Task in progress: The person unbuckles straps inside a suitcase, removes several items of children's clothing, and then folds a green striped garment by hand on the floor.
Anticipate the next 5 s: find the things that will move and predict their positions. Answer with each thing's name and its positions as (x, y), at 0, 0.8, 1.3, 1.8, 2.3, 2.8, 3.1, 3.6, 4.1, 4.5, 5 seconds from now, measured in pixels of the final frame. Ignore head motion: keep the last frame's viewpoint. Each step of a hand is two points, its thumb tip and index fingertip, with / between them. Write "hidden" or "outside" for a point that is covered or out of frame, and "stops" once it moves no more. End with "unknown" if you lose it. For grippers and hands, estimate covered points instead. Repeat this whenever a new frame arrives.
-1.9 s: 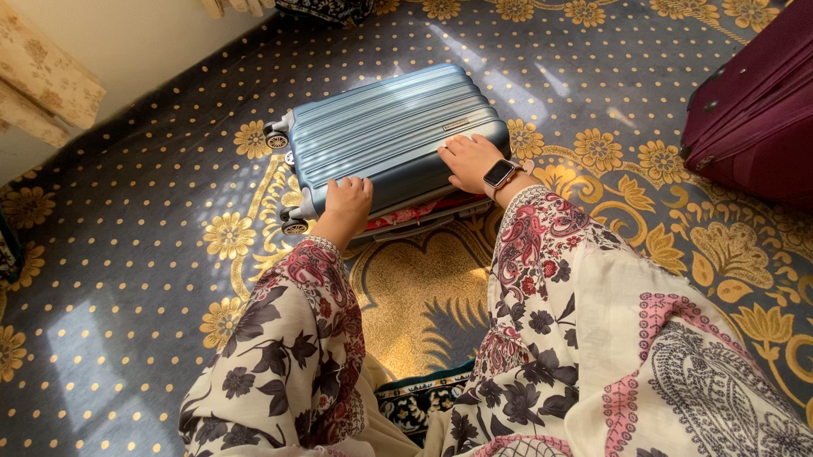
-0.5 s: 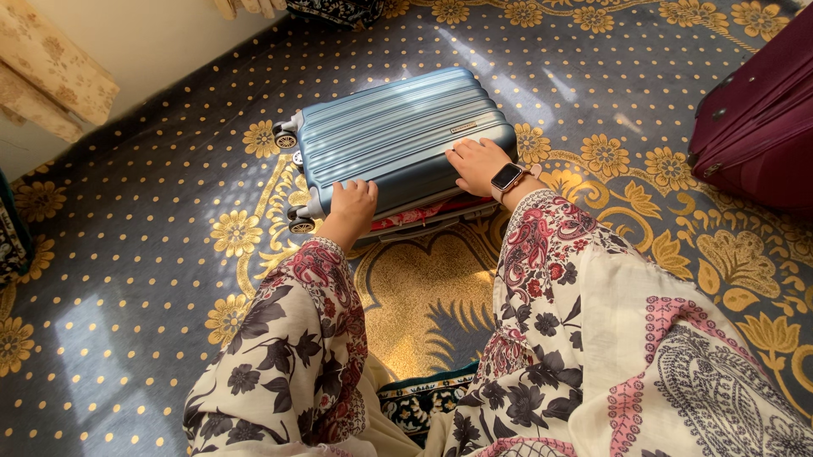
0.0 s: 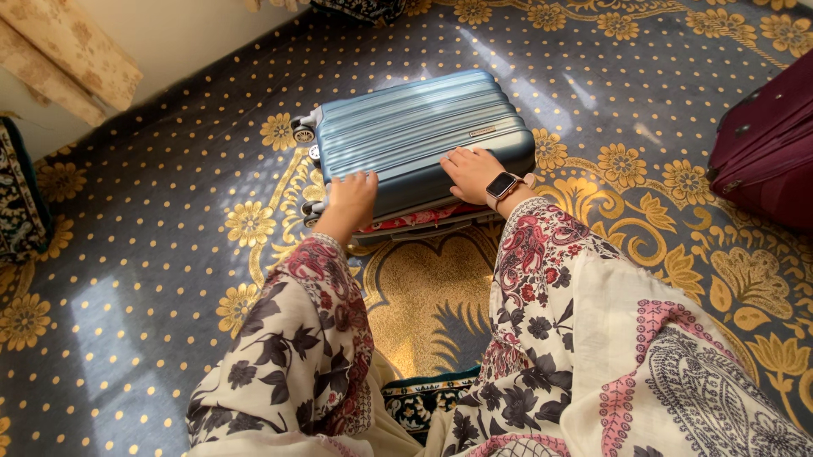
blue hard-shell suitcase: (419, 150) (404, 149) (403, 147) (401, 143) (398, 130) (400, 138) (407, 137) (405, 136) (395, 134) stops
left hand: (362, 221)/(371, 171) (338, 254)/(328, 246) (330, 253)/(328, 243) (320, 241)/(319, 242) (306, 180)/(300, 193) (297, 160)/(292, 156) (294, 169)/(288, 159) (312, 244)/(312, 236) (301, 175)/(291, 166) (302, 171)/(302, 169) (304, 173)/(301, 163)
right hand: (453, 190)/(443, 159) (390, 229)/(351, 197) (387, 212)/(348, 202) (384, 216)/(349, 200) (377, 203)/(347, 188) (408, 195)/(366, 194) (402, 187)/(384, 166) (418, 174)/(399, 145) (410, 187)/(400, 160) (417, 199)/(408, 174) (415, 203)/(405, 177)

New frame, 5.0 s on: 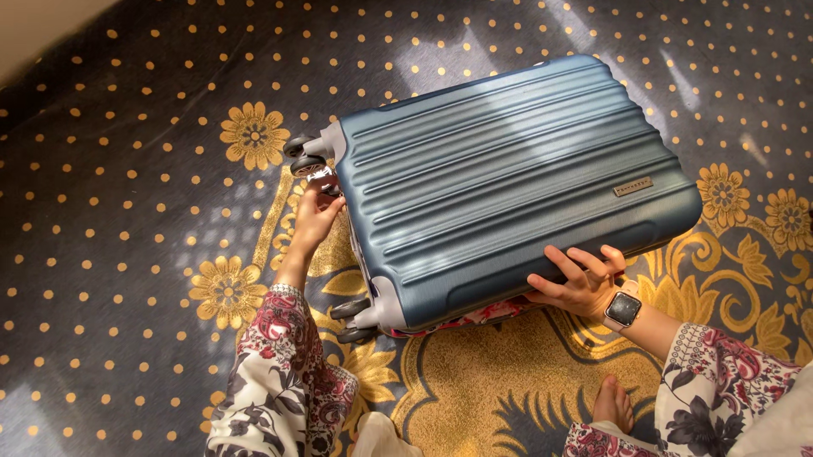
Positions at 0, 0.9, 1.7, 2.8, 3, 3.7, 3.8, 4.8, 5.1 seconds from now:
blue hard-shell suitcase: (511, 193) (508, 191) (509, 187) (491, 199) (485, 203) (503, 251) (493, 251) (507, 272) (512, 294)
left hand: (344, 199)/(338, 180) (335, 197)/(339, 190) (330, 173)/(328, 169) (360, 295)/(347, 270) (362, 298)/(346, 272) (371, 322)/(358, 307) (378, 327)/(361, 322) (386, 351)/(370, 344) (325, 356)/(322, 357)

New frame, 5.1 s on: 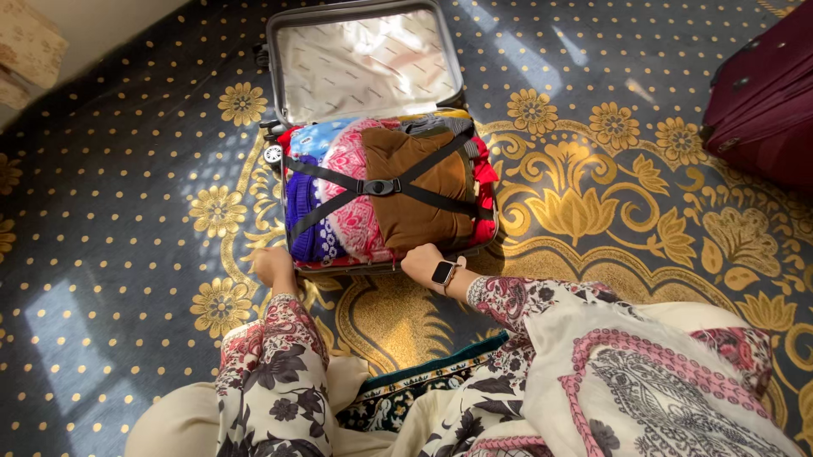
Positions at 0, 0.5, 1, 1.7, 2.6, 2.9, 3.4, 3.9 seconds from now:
black strap with buckle socket: (353, 187) (333, 187) (335, 187) (343, 185) (331, 187) stops
left hand: (275, 244)/(274, 248) (353, 199)/(356, 193) (352, 206)/(359, 191) (364, 205)/(368, 192) (362, 196)/(365, 190) (363, 195)/(366, 189) (364, 192)/(363, 187) (363, 184)/(365, 182)
right hand: (418, 268)/(420, 266) (377, 194)/(384, 190) (373, 198)/(387, 193) (381, 197)/(384, 186) (368, 202)/(382, 191) (370, 202)/(382, 192) (389, 204)/(386, 180) (384, 189)/(386, 186)

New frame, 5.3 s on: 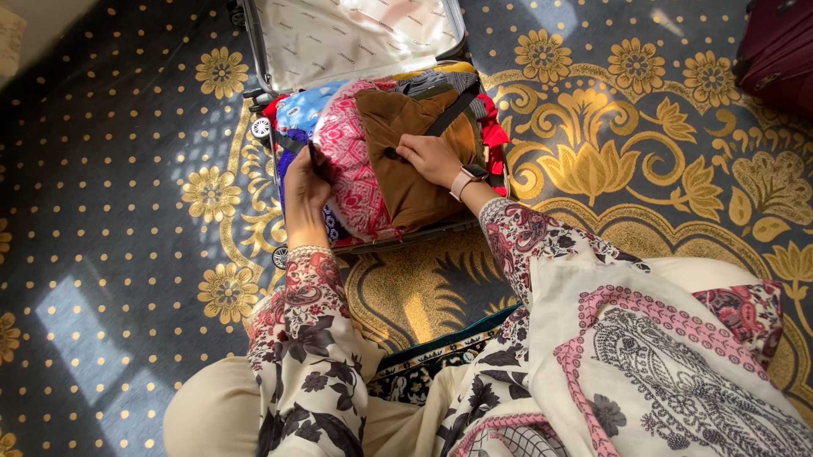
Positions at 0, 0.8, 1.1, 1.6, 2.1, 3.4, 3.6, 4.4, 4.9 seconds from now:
black strap with buckle socket: (305, 152) (261, 181) (302, 234) stops
black strap with buckle prong: (424, 141) (569, 114) (615, 193) stops
brown garment: (417, 155) (417, 155) (432, 155) (513, 147) (635, 135) (575, 190) stops
pink and white patterned garment: (348, 161) (348, 161) (348, 161) (348, 161) (387, 159) (632, 105) (694, 91) (779, 264) (779, 264)
purple patterned sweater: (292, 165) (292, 165) (292, 165) (292, 165) (292, 165) (319, 169) (324, 160) (507, 85) (717, 100)
left hand: (320, 147)/(322, 150) (237, 160)/(239, 155) (351, 171)/(350, 168) (409, 158)/(409, 153) (353, 179)/(331, 161) (348, 155)/(334, 146) (350, 177)/(312, 169) (435, 108)/(429, 103) (421, 141)/(414, 124)
right hand: (397, 151)/(403, 153) (569, 79)/(563, 81) (465, 153)/(488, 150) unknown

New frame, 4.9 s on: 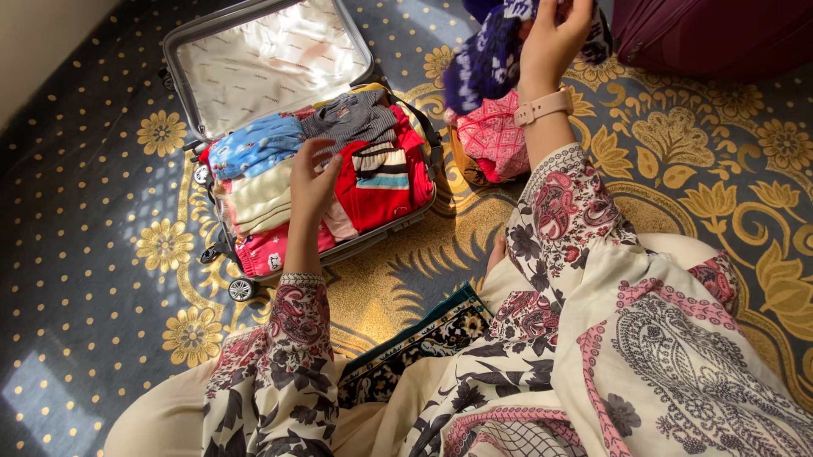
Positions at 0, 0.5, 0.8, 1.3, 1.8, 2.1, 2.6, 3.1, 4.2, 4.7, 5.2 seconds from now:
purple patterned sweater: (502, 53) (522, 189) stops
red sweater with striped panel: (373, 182) (373, 182) (384, 174) (468, 56) (541, 44) (501, 162) stops
cream knit pants: (264, 198) (264, 198) (264, 198) (264, 198) (264, 198) (260, 196) (178, 193) (276, 200) (529, 49) (509, 117) (509, 117)
red printed pants: (273, 249) (273, 249) (273, 249) (273, 249) (273, 249) (273, 249) (273, 249) (273, 249) (275, 233) (330, 168) (414, 105)
left hand: (340, 156)/(332, 144) (343, 208)/(334, 203) (351, 200)/(344, 201) (359, 200)/(352, 201) (348, 211)/(340, 211) (318, 220)/(299, 213) (327, 157)/(335, 135) (278, 235)/(265, 220) (279, 231)/(263, 219) (317, 166)/(312, 157) (299, 179)/(297, 167)
right hand: outside (410, 157)/(419, 142) (399, 178)/(407, 167) outside/(522, 5) (530, 8)/(532, 14) (418, 99)/(432, 45) (347, 167)/(353, 146) (350, 186)/(350, 163) (471, 15)/outside (356, 175)/(350, 160) (422, 45)/(433, 73)

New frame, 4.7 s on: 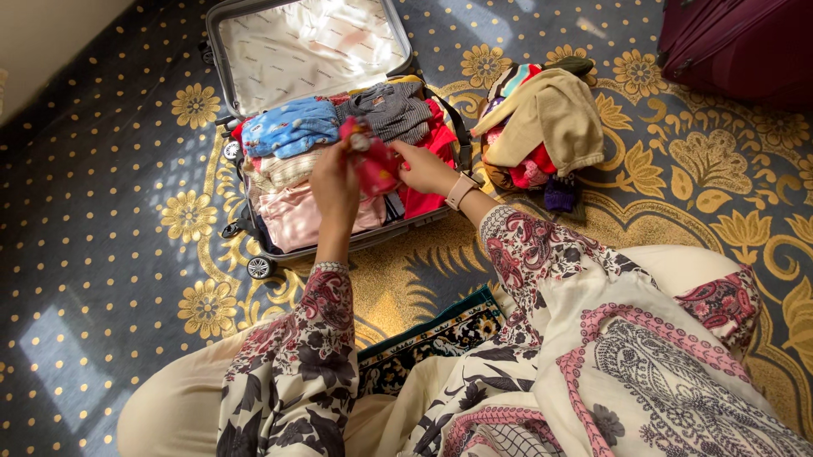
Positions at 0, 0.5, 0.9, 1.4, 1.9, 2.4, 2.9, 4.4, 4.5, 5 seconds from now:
red printed pants: (370, 157) (472, 105) (497, 92) (513, 90) stops
light pink garment: (307, 216) (307, 216) (305, 217) (329, 204) (488, 63) (492, 130) stops
dark gray striped shirt: (389, 113) (389, 113) (389, 113) (389, 113) (389, 113) (389, 113) (370, 108) (584, 73) stops
plain gray garment: hidden hidden hidden hidden hidden hidden hidden (427, 121) (449, 111) (540, 64)
left hand: (354, 154)/(350, 143) (334, 164)/(333, 152) (336, 207)/(332, 205) (366, 185)/(361, 190) (370, 158)/(371, 151) (355, 194)/(356, 192) (358, 197)/(357, 196) (383, 202)/(381, 200) stops
right hand: (390, 167)/(386, 151) (479, 42)/(486, 72) (498, 60)/(509, 47) (382, 215)/(383, 176) (546, 47)/(535, 55) (429, 151)/(430, 155) (415, 122)/(420, 127) (454, 131)/(448, 126) (473, 98)/(471, 89) (576, 10)/(584, 30)

